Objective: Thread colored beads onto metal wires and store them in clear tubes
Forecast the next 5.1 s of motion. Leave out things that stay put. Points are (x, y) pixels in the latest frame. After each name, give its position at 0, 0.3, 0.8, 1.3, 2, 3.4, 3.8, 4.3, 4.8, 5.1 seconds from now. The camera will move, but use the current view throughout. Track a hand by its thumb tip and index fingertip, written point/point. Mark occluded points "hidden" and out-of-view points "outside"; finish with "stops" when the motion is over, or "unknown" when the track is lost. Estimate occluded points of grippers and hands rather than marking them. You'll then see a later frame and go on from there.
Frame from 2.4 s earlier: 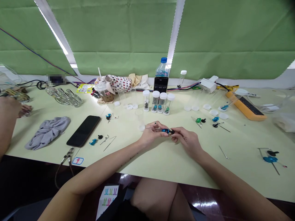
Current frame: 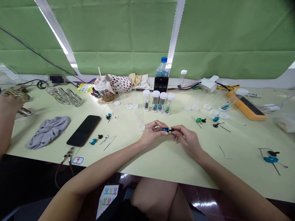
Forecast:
left hand: (169, 135)/(165, 130) (169, 134)/(165, 130) (164, 127)/(164, 125) stops
right hand: (175, 132)/(171, 130) (175, 131)/(171, 131) (178, 129)/(174, 125) (173, 132)/(172, 128) (173, 133)/(171, 128) (172, 133)/(172, 127) (179, 127)/(174, 126) (178, 128)/(173, 128) (174, 132)/(172, 127) (174, 132)/(172, 128)

